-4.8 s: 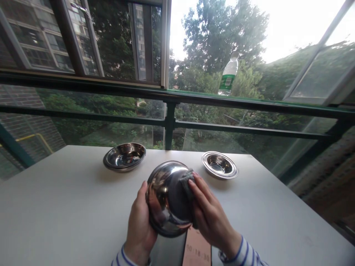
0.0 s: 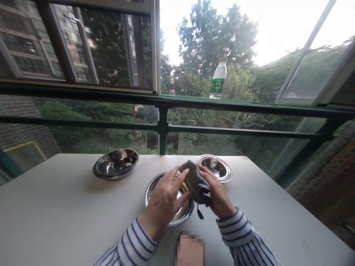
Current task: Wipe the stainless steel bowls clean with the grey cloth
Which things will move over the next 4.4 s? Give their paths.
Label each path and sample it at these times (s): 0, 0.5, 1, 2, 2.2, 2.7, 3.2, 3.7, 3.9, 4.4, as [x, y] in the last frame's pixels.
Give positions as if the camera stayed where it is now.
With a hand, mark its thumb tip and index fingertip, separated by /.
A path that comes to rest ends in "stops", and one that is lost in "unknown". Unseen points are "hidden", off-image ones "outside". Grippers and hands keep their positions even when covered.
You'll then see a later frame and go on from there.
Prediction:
grey cloth: [195, 183] [177, 169] [172, 177] [183, 167] [179, 160] [180, 152] [182, 157] [185, 167] [188, 173] [185, 174]
left hand: [186, 191]/[186, 170] [168, 161]/[169, 159] [171, 163]/[170, 160] [173, 152]/[173, 150] [170, 147]/[169, 148] [175, 149]/[173, 144] [171, 148]/[169, 146] [170, 153]/[173, 150] [176, 158]/[178, 156] [164, 151]/[166, 153]
right hand: [198, 171]/[193, 165] [190, 156]/[181, 154] [184, 165]/[182, 160] [194, 156]/[192, 148] [187, 178]/[186, 151] [187, 165]/[183, 163] [208, 148]/[206, 151] [217, 145]/[216, 147] [220, 144]/[219, 146] [214, 147]/[211, 145]

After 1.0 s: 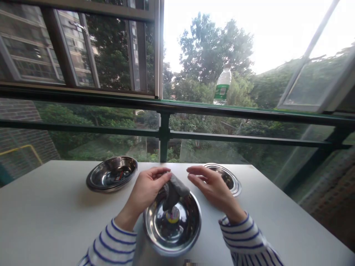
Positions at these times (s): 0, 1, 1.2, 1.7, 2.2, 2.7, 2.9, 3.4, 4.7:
grey cloth: [175, 191] [187, 179] [183, 172] [184, 162] [186, 169] [190, 180] [193, 188] [190, 188] [191, 178]
left hand: [174, 174]/[172, 170] [176, 162]/[176, 160] [173, 157]/[172, 157] [179, 159]/[176, 153] [174, 158]/[172, 155] [173, 164]/[176, 159] [180, 170]/[182, 166] [166, 161]/[168, 163] [161, 162]/[154, 143]
right hand: [188, 177]/[185, 171] [200, 167]/[196, 157] [193, 193]/[191, 161] [192, 177]/[187, 175] [215, 159]/[213, 161] [226, 155]/[224, 156] [229, 154]/[227, 156] [222, 158]/[218, 154] [227, 166]/[228, 148]

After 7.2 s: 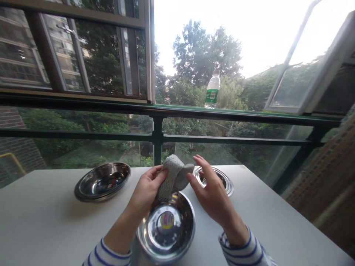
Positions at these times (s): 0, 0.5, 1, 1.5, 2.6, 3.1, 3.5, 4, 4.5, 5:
grey cloth: [175, 175] [179, 176] [188, 184] [188, 184] [195, 189] [199, 202] [190, 212] [172, 244] [140, 248] [148, 252]
left hand: [169, 170]/[169, 166] [178, 178]/[172, 162] [182, 179]/[183, 173] [175, 175]/[177, 171] [161, 172]/[169, 176] [148, 213]/[153, 215] [143, 215]/[147, 202] [135, 215]/[143, 201] [135, 215]/[146, 206] [135, 213]/[144, 208]
right hand: [188, 178]/[189, 161] [188, 175]/[194, 157] [195, 172]/[190, 161] [197, 167]/[185, 169] [203, 191]/[195, 174] [206, 205]/[200, 188] [198, 226]/[192, 202] [181, 260]/[170, 238] outside/[139, 235] outside/[147, 247]

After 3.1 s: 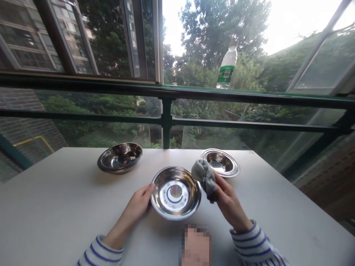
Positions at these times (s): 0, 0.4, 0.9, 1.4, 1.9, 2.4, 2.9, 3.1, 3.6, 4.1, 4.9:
grey cloth: [205, 178] [196, 186] [180, 209] [154, 209] [160, 213] [165, 213] [159, 208] [165, 214] [159, 210] [168, 220] [159, 201]
left hand: [159, 184]/[163, 187] [155, 186]/[158, 176] [148, 185]/[154, 176] [148, 184]/[157, 180] [148, 184]/[155, 182] [155, 189]/[156, 183] [156, 189]/[158, 183] [158, 190]/[160, 185] [158, 189]/[160, 183] [160, 189]/[163, 184] [158, 185]/[164, 183]
right hand: [211, 181]/[206, 167] [203, 197]/[199, 178] [187, 221]/[178, 205] [156, 227]/[152, 200] [170, 232]/[159, 209] [169, 225]/[159, 207] [163, 214]/[159, 210] [167, 219]/[162, 217] [165, 219]/[158, 214] [174, 222]/[172, 227] [163, 211]/[157, 211]

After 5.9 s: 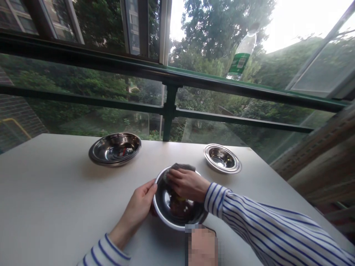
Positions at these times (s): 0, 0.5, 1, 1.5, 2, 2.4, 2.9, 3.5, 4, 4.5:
stainless steel bowl with sticker: [181, 198] [180, 198] [181, 194] [183, 195] [181, 196] [185, 193] [180, 193] stops
grey cloth: [176, 171] [180, 168] [176, 212] [171, 201] [167, 192] [164, 185] [199, 193] [183, 174] [162, 199] [164, 194]
right hand: [174, 186]/[172, 182] [180, 185]/[178, 185] [180, 216]/[178, 220] unknown

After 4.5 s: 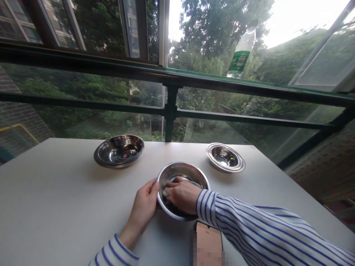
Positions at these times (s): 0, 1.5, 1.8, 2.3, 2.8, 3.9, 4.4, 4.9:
stainless steel bowl with sticker: [184, 191] [187, 187] [186, 186] [188, 187] [183, 184] [187, 184] stops
grey cloth: [168, 194] [161, 190] [162, 190] [163, 188] [162, 191] [173, 196] [172, 196] [184, 194]
left hand: [162, 182]/[166, 178] [161, 180]/[166, 180] [163, 181]/[167, 179] [162, 181]/[167, 179] [163, 183]/[165, 178] [172, 189]/[172, 177] stops
right hand: [172, 196]/[171, 200] [161, 194]/[157, 189] [162, 195]/[157, 187] [162, 196]/[158, 185] [166, 203]/[160, 186] [173, 206]/[168, 192] [172, 206]/[168, 201] [175, 210]/[170, 202]

